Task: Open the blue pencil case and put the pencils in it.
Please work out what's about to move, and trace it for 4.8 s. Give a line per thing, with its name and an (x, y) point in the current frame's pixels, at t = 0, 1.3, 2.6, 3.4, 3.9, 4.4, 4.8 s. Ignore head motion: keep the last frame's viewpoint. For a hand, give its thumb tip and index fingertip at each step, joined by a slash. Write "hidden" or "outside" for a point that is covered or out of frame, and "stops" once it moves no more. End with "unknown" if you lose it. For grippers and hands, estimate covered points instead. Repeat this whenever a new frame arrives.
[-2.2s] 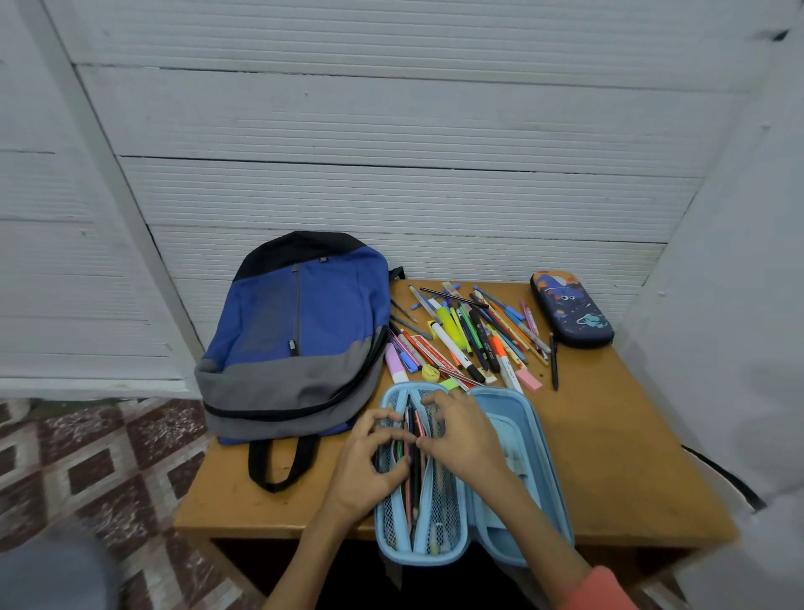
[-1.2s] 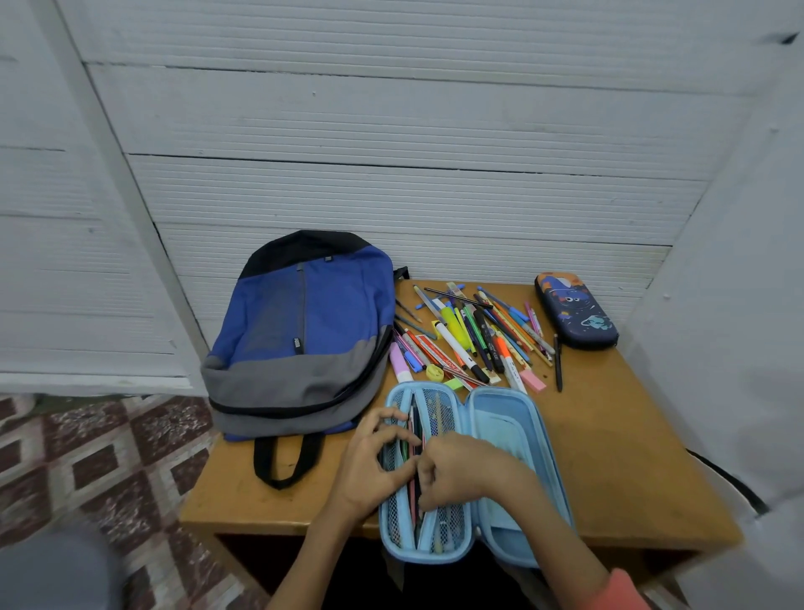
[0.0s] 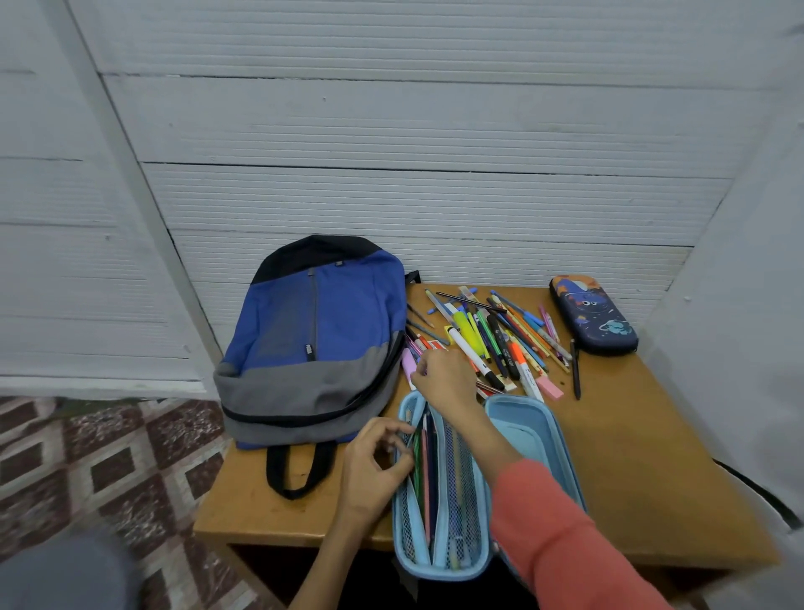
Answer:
pink highlighter: (411, 370) (426, 472) (429, 471) (427, 479) stops
left hand: (407, 454)/(415, 433) (405, 450)/(400, 425) (431, 427)/(416, 419) (435, 434)/(422, 424) (425, 434)/(420, 428) (410, 422)/(413, 420) (414, 425)/(413, 421)
right hand: (416, 361)/(423, 376) (431, 435)/(416, 418) (435, 391)/(431, 390) (416, 387)/(428, 379) (423, 415)/(433, 406) (403, 413)/(431, 398) (413, 452)/(432, 453)

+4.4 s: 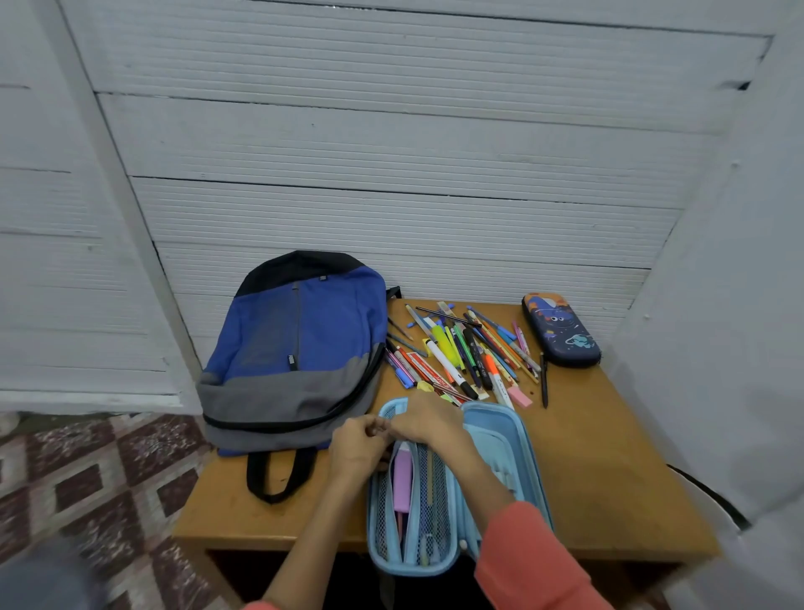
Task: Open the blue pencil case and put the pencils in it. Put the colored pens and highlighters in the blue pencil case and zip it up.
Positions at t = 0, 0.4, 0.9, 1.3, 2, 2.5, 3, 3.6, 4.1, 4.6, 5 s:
light blue pencil case: (459, 487) (457, 488) (458, 491) (458, 493) (459, 492) (426, 504) stops
blue ballpoint pen: (398, 371) (398, 371) (398, 371) (398, 371) (398, 371) (398, 371) (398, 371) (398, 371) (398, 371) (419, 372) (464, 412)
left hand: (388, 429)/(391, 427) (392, 432)/(391, 428) (392, 428)/(390, 425) (395, 432)/(394, 427) (428, 489)/(389, 439) (390, 509)/(362, 459) (390, 509)/(365, 464) (387, 505)/(364, 466) (390, 508)/(369, 461) (387, 499)/(365, 457) (389, 500)/(365, 462)
right hand: (381, 419)/(409, 406) (390, 455)/(408, 456) (391, 524)/(404, 525) (399, 534)/(408, 542) (504, 479)/(519, 448) (466, 494)/(482, 470) (467, 491)/(484, 465) (465, 452)/(480, 453) (405, 387)/(415, 378) (437, 345)/(439, 347) (476, 364)/(470, 365)

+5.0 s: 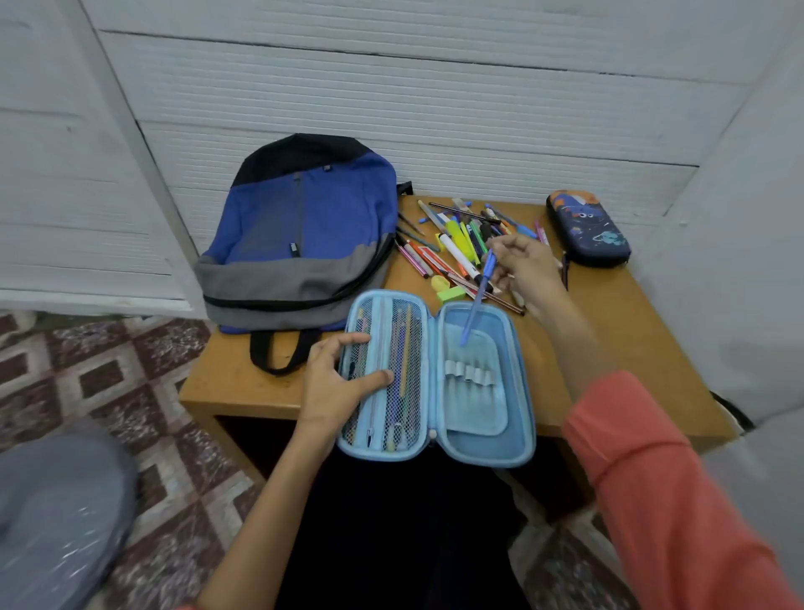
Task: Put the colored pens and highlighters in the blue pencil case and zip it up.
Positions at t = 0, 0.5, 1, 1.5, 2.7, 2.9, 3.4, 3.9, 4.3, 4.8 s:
blue ballpoint pen: (479, 299) (456, 322) (449, 378) stops
blue ballpoint pen: (515, 225) (515, 225) (515, 225) (515, 225) (518, 223) (515, 219) (497, 209) (467, 311) (461, 345) (458, 385)
left hand: (396, 374)/(372, 339) (394, 375)/(372, 339) (394, 376)/(373, 339) (394, 375)/(370, 338) (389, 328)/(380, 312) (389, 327)/(380, 312) (392, 329)/(382, 309) (434, 347)/(429, 316) stops
right hand: (496, 248)/(489, 250) (462, 277)/(454, 279) (443, 330)/(445, 323) (453, 316)/(453, 315) (542, 234)/(549, 231) (538, 223)/(552, 226) (517, 185)/(514, 172) (478, 284)/(469, 268) (462, 300)/(459, 294) (453, 336)/(450, 329)

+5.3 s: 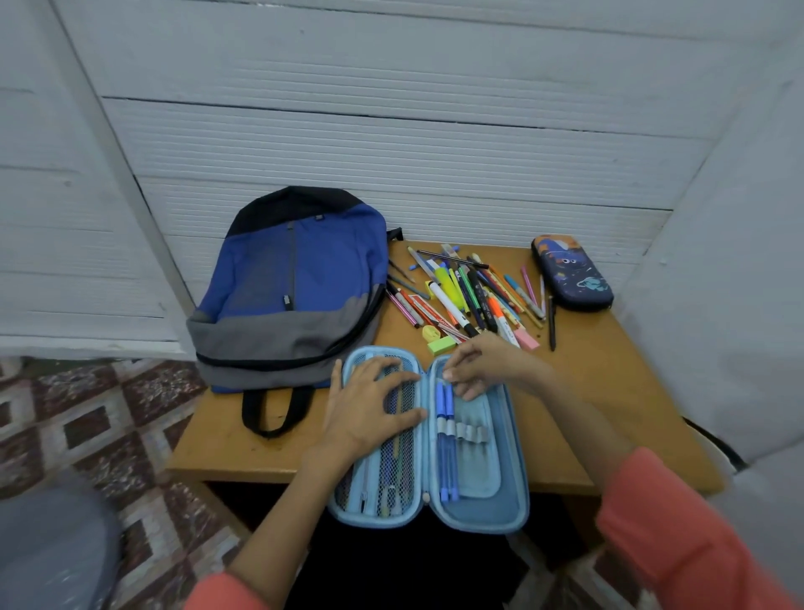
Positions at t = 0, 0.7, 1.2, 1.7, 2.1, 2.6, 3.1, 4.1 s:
blue ballpoint pen: hidden hidden hidden hidden (470, 311) (454, 365) (453, 380) (460, 424)
right hand: (447, 378)/(446, 376) (529, 309)/(529, 310) (466, 307)/(462, 298) (461, 309)/(472, 307) (467, 297)/(473, 304) (461, 401)/(458, 383) (455, 415)/(465, 393) (448, 375)/(455, 368)

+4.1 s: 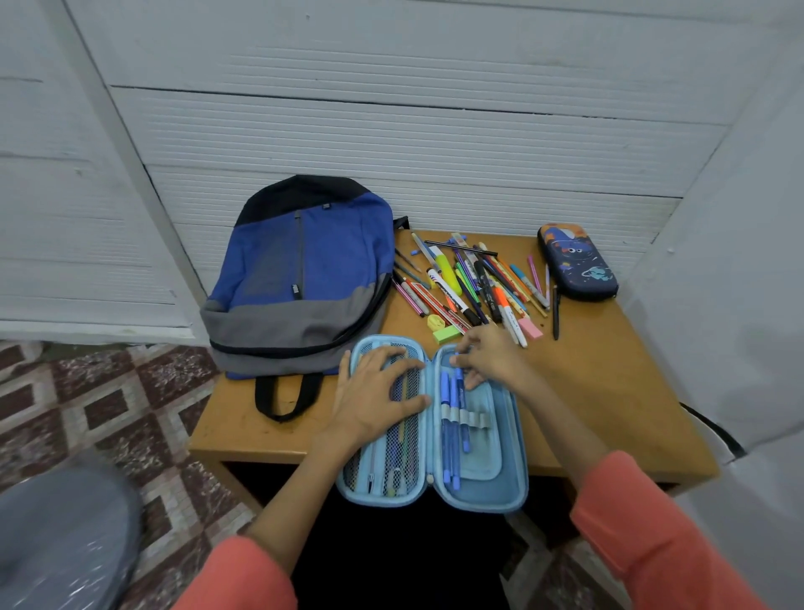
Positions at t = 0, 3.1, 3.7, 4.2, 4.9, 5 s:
blue ballpoint pen: (464, 409) (465, 425) stops
blue ballpoint pen: (426, 252) (431, 253) (418, 348) (435, 353) (478, 356) (473, 368)
left hand: (432, 393)/(423, 360) (417, 367)/(417, 357) (415, 335)/(415, 358) (439, 354)/(433, 379) (438, 391)/(436, 360) (437, 391)/(435, 360)
right hand: (453, 362)/(459, 355) (437, 257)/(435, 264) (443, 373)/(443, 370) (442, 332)/(444, 322) (474, 320)/(481, 305) (467, 333)/(472, 317)

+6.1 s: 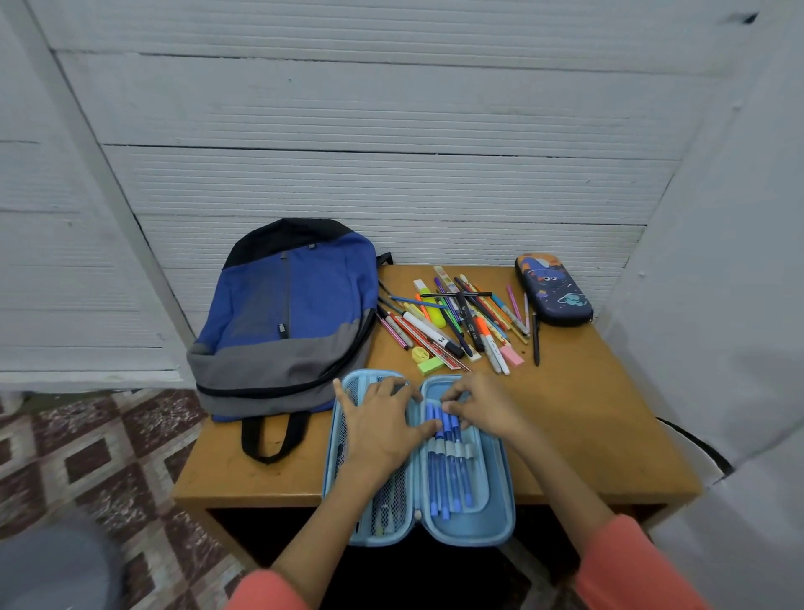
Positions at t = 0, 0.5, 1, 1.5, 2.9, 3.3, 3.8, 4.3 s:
clear pen with yellow end: hidden hidden (454, 317) (462, 370) (469, 456) (471, 467) (458, 464) (458, 464)
left hand: (443, 413)/(420, 393) (431, 399)/(420, 394) (421, 408)/(419, 392) (424, 413)/(420, 393) (426, 413)/(418, 391) (426, 412)/(418, 392) (416, 409)/(417, 392) (431, 384)/(408, 420)
right hand: (443, 404)/(442, 402) (459, 334)/(454, 337) (453, 321)/(457, 327) (467, 330)/(474, 324) (467, 391)/(465, 403) (472, 396)/(466, 403) (443, 380)/(465, 396) (431, 389)/(427, 386)

